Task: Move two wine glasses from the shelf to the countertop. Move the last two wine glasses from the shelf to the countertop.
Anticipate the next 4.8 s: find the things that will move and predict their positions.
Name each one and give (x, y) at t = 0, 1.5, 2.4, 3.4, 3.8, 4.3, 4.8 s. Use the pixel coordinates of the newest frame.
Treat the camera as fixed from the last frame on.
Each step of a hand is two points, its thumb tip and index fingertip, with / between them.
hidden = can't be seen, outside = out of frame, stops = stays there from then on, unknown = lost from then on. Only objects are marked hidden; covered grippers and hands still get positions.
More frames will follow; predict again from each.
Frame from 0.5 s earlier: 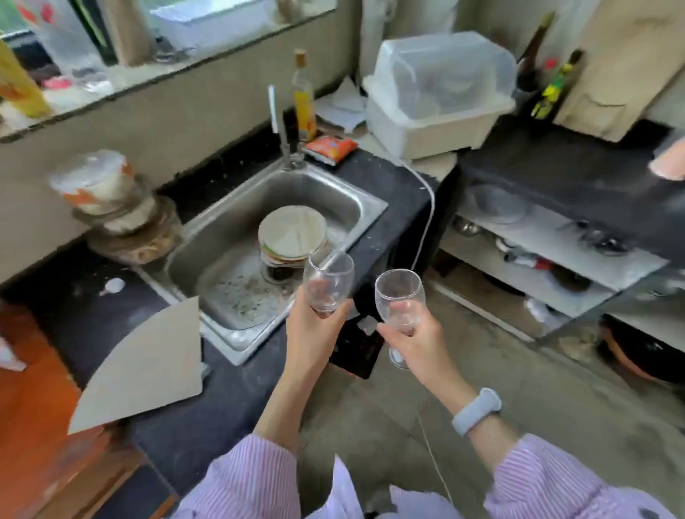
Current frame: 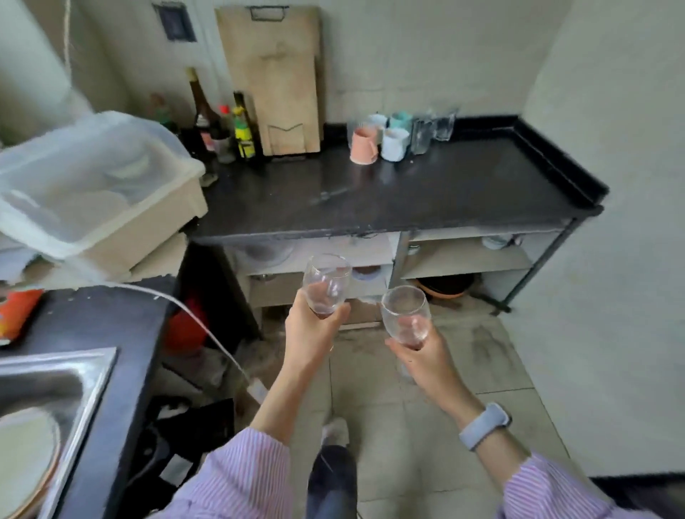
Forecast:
clear wine glass: (325, 287) (356, 152) stops
clear wine glass: (406, 320) (388, 151) stops
left hand: (345, 305)/(329, 292) (368, 157)/(355, 150) (328, 183)/(316, 176) unknown
right hand: (383, 340)/(392, 324) (376, 159)/(384, 156) (353, 174)/(349, 170) outside unknown

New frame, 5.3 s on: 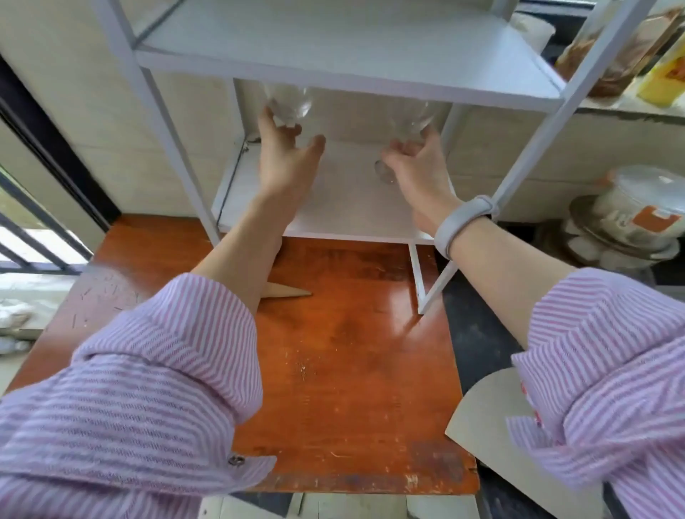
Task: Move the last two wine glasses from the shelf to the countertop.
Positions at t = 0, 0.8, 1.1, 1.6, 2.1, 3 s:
clear wine glass: (289, 109) (599, 416) outside hidden hidden hidden
clear wine glass: (408, 126) outside outside hidden hidden hidden
left hand: (321, 136)/(275, 103) (668, 466)/(625, 419) outside unknown
right hand: (386, 155)/(402, 126) outside outside unknown

